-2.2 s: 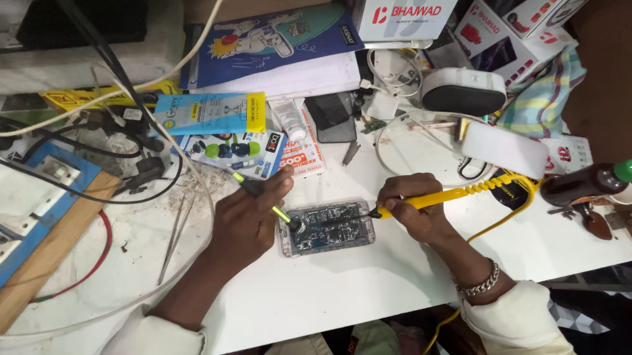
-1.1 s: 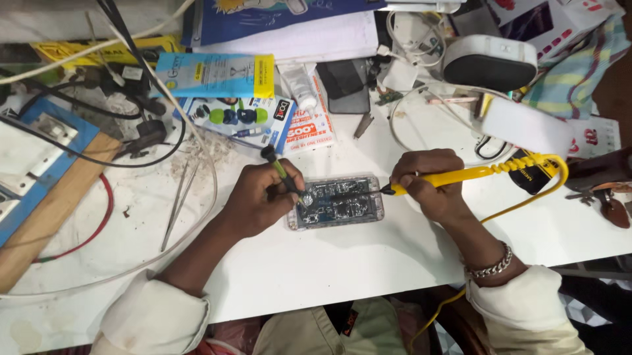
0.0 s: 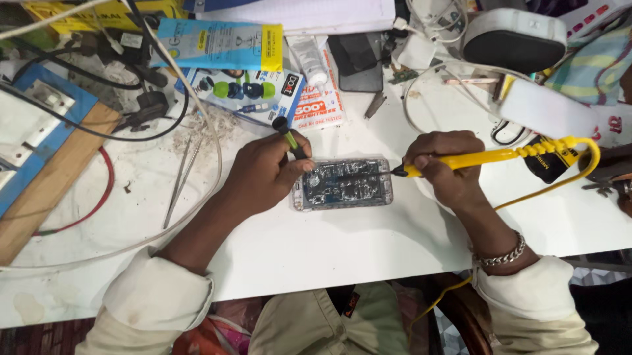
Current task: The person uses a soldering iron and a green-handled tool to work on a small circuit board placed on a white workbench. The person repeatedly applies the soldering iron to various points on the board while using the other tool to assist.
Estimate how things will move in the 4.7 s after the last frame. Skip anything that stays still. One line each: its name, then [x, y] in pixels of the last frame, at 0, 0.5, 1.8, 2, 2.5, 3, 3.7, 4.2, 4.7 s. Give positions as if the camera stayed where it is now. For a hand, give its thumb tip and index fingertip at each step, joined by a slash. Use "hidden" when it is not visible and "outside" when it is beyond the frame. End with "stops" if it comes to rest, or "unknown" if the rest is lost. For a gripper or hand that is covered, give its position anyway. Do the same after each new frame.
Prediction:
yellow soldering iron: [446, 163] [455, 155] [447, 167] [453, 171] [451, 168] [443, 168] [460, 136] [456, 134] [451, 137]
right hand: [424, 161]/[415, 164] [437, 154]/[426, 157] [410, 151]/[410, 158] [413, 146]/[414, 153] [411, 146]/[411, 151] [390, 165]/[410, 151] [498, 113]/[446, 137] [468, 103]/[434, 137] [461, 111]/[430, 141]

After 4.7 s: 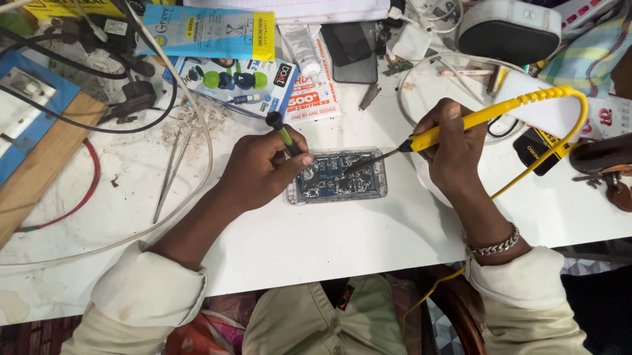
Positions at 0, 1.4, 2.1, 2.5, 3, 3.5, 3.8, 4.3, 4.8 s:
right hand: [456, 104]/[425, 134] [435, 111]/[433, 135] [430, 114]/[433, 139] [429, 115]/[434, 138] [430, 113]/[432, 138] [433, 109]/[433, 134] stops

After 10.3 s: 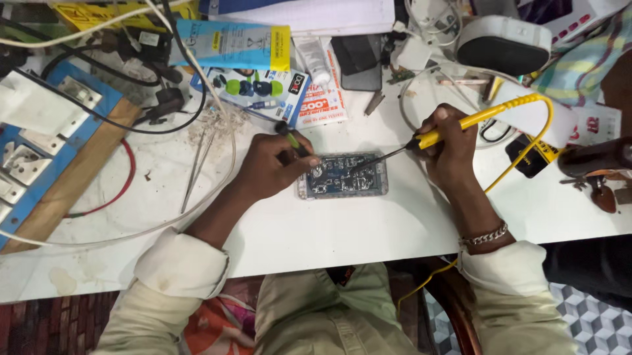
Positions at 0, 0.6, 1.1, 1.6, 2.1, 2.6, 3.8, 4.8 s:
yellow soldering iron: [450, 128] [446, 129] [443, 130] [441, 132] stops
green and black screwdriver: [295, 144] [294, 136] [284, 125] [290, 133] [291, 135] [294, 138] stops
left hand: [316, 163]/[309, 157] [314, 153]/[311, 128] [302, 136]/[303, 114] [308, 145]/[307, 128] [309, 147]/[309, 130] [311, 152]/[311, 135] [316, 155]/[307, 150] [313, 154]/[306, 149]
right hand: [440, 113]/[431, 131] [430, 112]/[426, 133] [426, 120]/[425, 133] [426, 119]/[422, 134] stops

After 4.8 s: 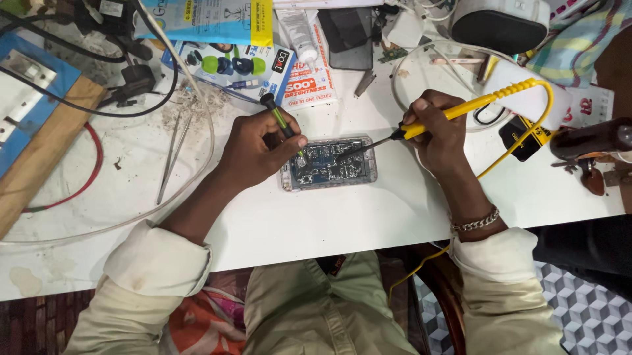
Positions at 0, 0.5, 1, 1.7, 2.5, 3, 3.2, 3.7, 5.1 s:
left hand: [302, 142]/[295, 137] [305, 143]/[295, 137] [308, 146]/[297, 137] [308, 145]/[298, 138] [301, 141]/[292, 136] [302, 143]/[293, 138] [303, 143]/[294, 138] [303, 144]/[294, 138] [293, 136]/[281, 135]
right hand: [420, 103]/[416, 124] [417, 104]/[415, 123] [414, 106]/[417, 123] [420, 106]/[424, 123] [414, 110]/[419, 127] [414, 111]/[417, 131] [413, 110]/[418, 128] stops

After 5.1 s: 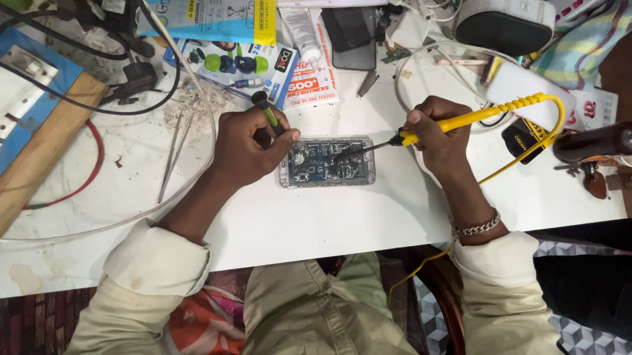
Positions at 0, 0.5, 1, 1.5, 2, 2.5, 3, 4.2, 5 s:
green and black screwdriver: [274, 121] [277, 123] [282, 124] [285, 126] [292, 133] [294, 134] [297, 138] [284, 133] [278, 128]
left hand: [294, 135]/[282, 134] [297, 138]/[287, 133] [300, 141]/[289, 136] [304, 145]/[292, 139] [309, 149]/[299, 141] [306, 150]/[301, 143] [283, 152]/[306, 141] [308, 150]/[297, 142] [305, 148]/[288, 141]

